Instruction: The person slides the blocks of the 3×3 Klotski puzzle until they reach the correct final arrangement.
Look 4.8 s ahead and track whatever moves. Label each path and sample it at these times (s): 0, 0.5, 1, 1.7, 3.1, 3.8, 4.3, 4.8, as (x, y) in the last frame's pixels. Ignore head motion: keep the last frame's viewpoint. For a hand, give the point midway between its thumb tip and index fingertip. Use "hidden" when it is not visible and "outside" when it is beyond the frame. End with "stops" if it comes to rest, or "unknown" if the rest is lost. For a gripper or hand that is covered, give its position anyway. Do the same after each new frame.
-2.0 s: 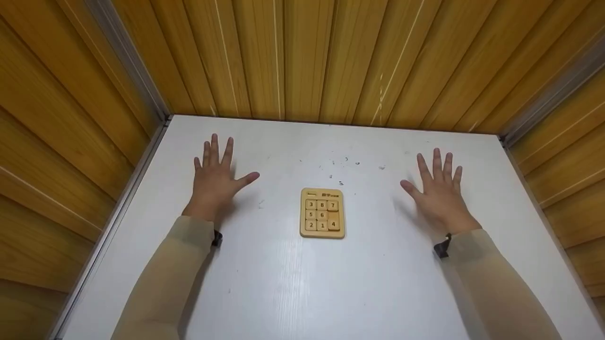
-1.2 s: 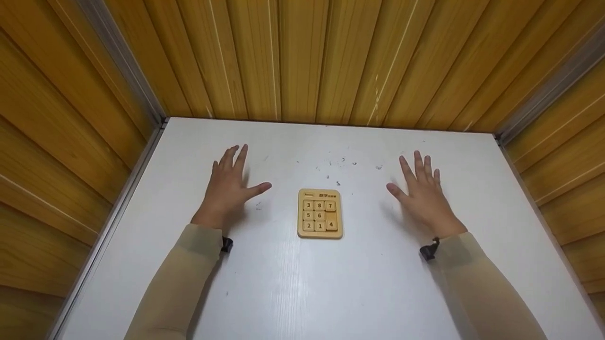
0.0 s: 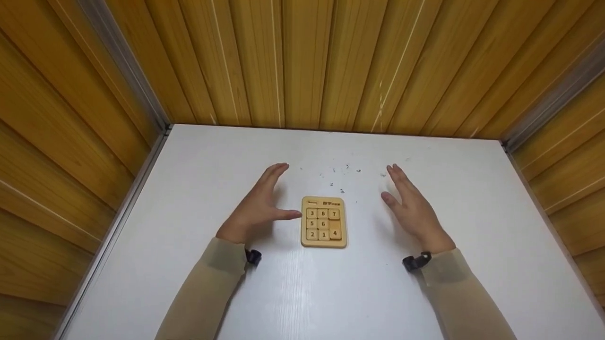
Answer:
left hand: (301, 193) (312, 205) (314, 213) (314, 224) stops
right hand: (390, 181) (373, 191) (361, 201) (349, 217) (344, 235) stops

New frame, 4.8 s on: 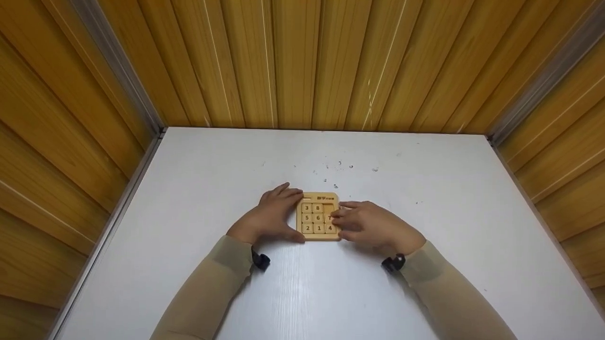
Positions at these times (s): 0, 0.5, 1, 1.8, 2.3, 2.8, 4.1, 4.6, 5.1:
right hand: (340, 231) (329, 220) (328, 220) (330, 218) (334, 218) (336, 217) (333, 225) stops

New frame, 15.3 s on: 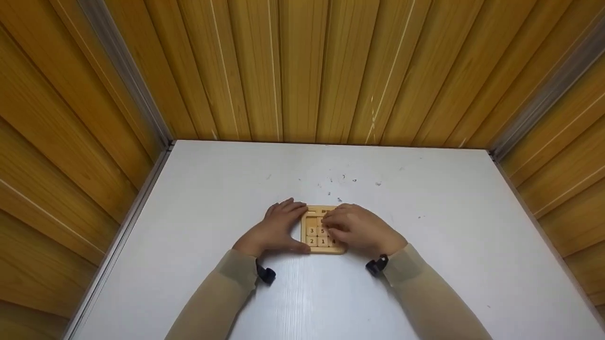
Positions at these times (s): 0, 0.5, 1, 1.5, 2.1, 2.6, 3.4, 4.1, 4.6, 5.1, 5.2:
right hand: (330, 231) (333, 233) (333, 234) (332, 233) (329, 234) (325, 234) (330, 230) (344, 233) stops

